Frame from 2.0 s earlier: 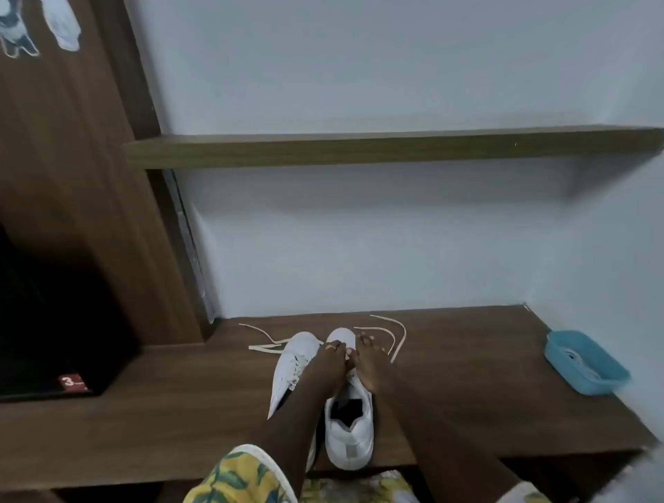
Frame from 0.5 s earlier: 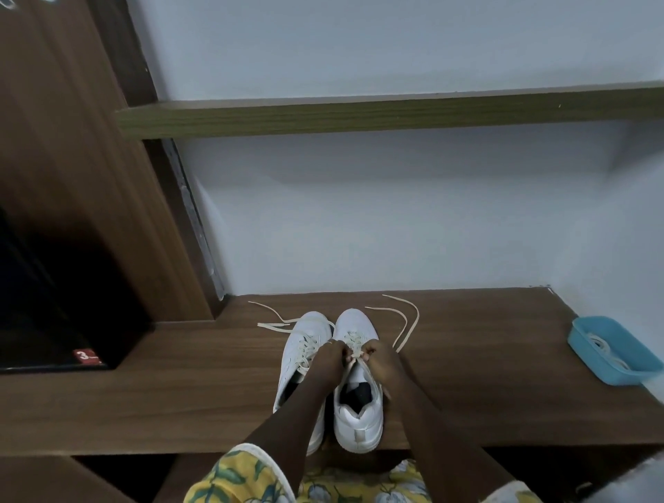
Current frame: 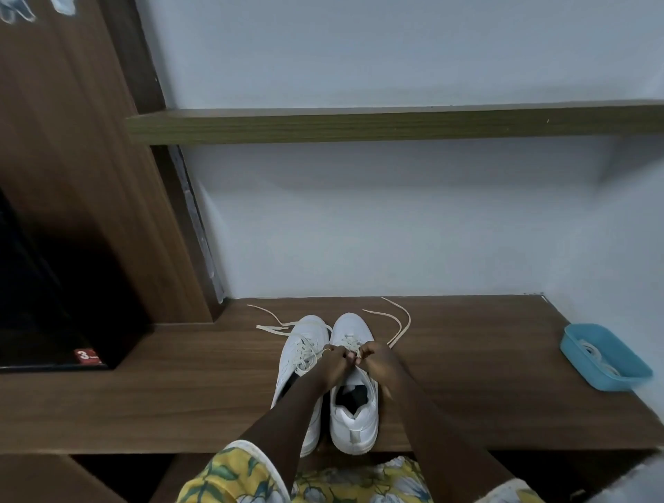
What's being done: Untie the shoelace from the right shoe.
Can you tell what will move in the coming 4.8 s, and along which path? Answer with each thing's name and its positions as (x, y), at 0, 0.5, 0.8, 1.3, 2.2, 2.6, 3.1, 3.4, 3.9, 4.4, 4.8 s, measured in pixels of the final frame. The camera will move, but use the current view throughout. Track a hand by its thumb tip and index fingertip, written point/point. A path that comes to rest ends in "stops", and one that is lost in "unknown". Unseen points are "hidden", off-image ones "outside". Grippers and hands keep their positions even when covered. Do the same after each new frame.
cream shoelace: (367, 351) (358, 345) (355, 337) (356, 324) (360, 293) (368, 279) (369, 257) (366, 215) (404, 307) (374, 305) (371, 334)
left hand: (349, 354)/(354, 361) (348, 340)/(352, 353) (346, 328)/(347, 342) (346, 312)/(348, 328) (345, 275)/(352, 285) (345, 252)/(353, 274) (329, 250)/(320, 249) (334, 214)/(327, 205) (300, 205)/(314, 208) (356, 276)/(349, 256) (348, 383)/(336, 367)
right hand: (356, 362)/(358, 360) (360, 353)/(358, 347) (361, 338)/(359, 337) (359, 318)/(359, 330) (361, 287)/(361, 286) (366, 269)/(368, 261) (396, 273)/(391, 263) (384, 220)/(383, 243) (408, 221)/(408, 222) (376, 257)/(372, 246) (359, 381)/(373, 375)

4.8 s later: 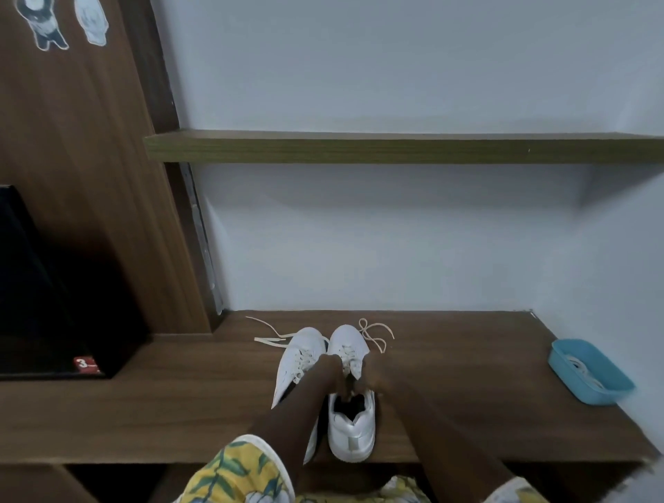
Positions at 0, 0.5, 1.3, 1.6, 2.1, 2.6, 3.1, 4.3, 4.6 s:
white sneaker: (351, 396) (366, 393) stops
cream shoelace: (364, 341) (364, 341) (371, 351) (373, 355) (373, 355) (375, 351) (372, 351) (377, 355) (390, 364)
left hand: (345, 392)/(333, 377) (354, 373)/(350, 388) (353, 371)/(345, 360) (350, 381)/(351, 389) (353, 382)/(354, 385) (349, 384)/(351, 383) stops
right hand: (356, 391)/(369, 385) (380, 374)/(379, 358) (369, 361)/(369, 368) (379, 362)/(375, 358) (372, 386)/(374, 378) (379, 358)/(385, 345) (374, 393)/(377, 379) (390, 365)/(389, 362) (424, 364)/(426, 363)

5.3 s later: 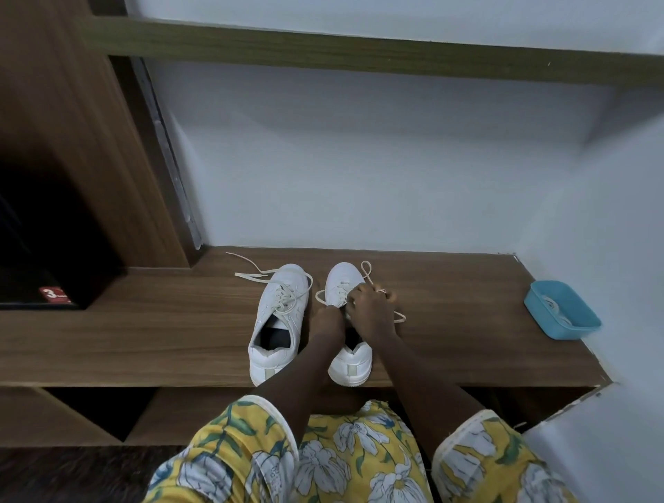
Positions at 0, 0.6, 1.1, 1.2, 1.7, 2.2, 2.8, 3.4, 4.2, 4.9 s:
cream shoelace: (355, 295) (370, 297) (362, 292) (363, 292) (374, 310) (355, 296) (353, 301) (356, 296) (359, 300) (347, 298)
left hand: (331, 318)/(333, 321) (329, 316)/(326, 306) (334, 318)/(334, 317) (332, 315)/(332, 317) (331, 313)/(333, 313) (349, 312)/(350, 308) (333, 299)/(329, 293) (350, 298)/(347, 304) (354, 302)/(351, 306) (318, 287)/(305, 276)
right hand: (353, 317)/(353, 317) (390, 300)/(391, 300) (351, 334)/(349, 326) (354, 332)/(353, 324) (391, 296)/(389, 296) (368, 309)/(366, 312) (370, 306)/(369, 309) (372, 309)/(369, 312) stops

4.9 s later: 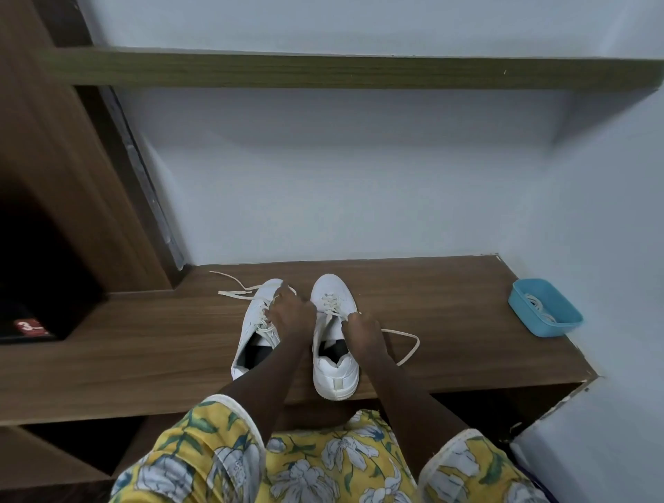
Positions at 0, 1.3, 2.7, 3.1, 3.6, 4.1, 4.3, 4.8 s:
cream shoelace: (330, 310) (339, 313) (338, 315) (339, 314) (331, 308) (315, 312) (321, 312) (332, 307)
left hand: (300, 301)/(287, 290) (338, 314)/(333, 317) (336, 312)/(336, 291) (335, 318)/(329, 317) (319, 300)/(317, 307) (283, 311)/(281, 313) (296, 307)/(299, 307) (334, 308)/(329, 317)

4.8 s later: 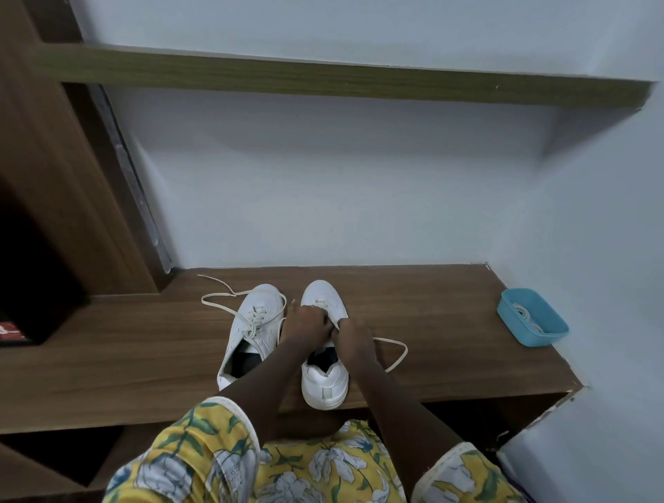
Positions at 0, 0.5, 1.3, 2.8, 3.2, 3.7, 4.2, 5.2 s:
left hand: (324, 315)/(319, 324) (323, 315)/(324, 313) (320, 311)/(320, 313) (287, 313)/(284, 298) (297, 299)/(293, 298) (295, 308)/(293, 310) (315, 306)/(312, 307) (302, 304)/(300, 298)

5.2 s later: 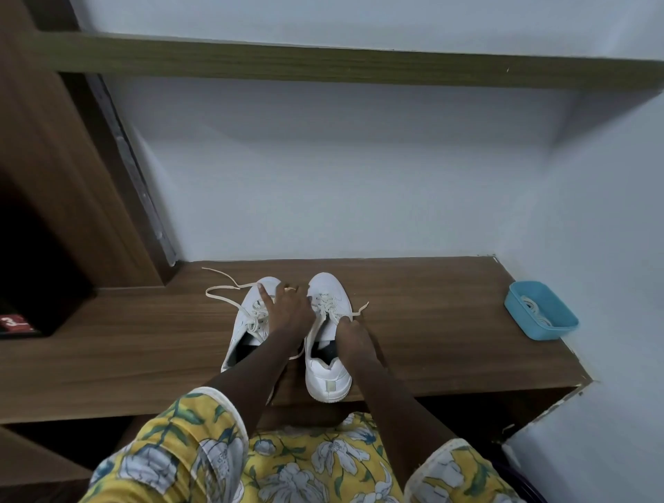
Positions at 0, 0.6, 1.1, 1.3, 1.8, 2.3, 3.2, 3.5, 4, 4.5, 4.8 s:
cream shoelace: (317, 308) (320, 309) (316, 309) (322, 306) (311, 313) (305, 317) (313, 310) (305, 310) (310, 311) (307, 311) (312, 311)
left hand: (306, 297)/(303, 291) (307, 306)/(305, 313) (297, 299)/(296, 298) (322, 302)/(320, 301) (292, 305)/(288, 306) (284, 298)/(279, 295) (303, 307)/(301, 308) (290, 303)/(283, 307) (306, 303)/(303, 309) (315, 310)/(312, 317) (310, 311)/(309, 323)
right hand: (350, 329)/(345, 322) (348, 332)/(345, 325) (347, 331)/(344, 324) (344, 331)/(344, 324) (350, 332)/(346, 325) (349, 332)/(345, 325) (346, 333)/(345, 326) (351, 332)/(347, 325) (329, 314)/(340, 319) (331, 306)/(325, 307) (327, 310)/(325, 307)

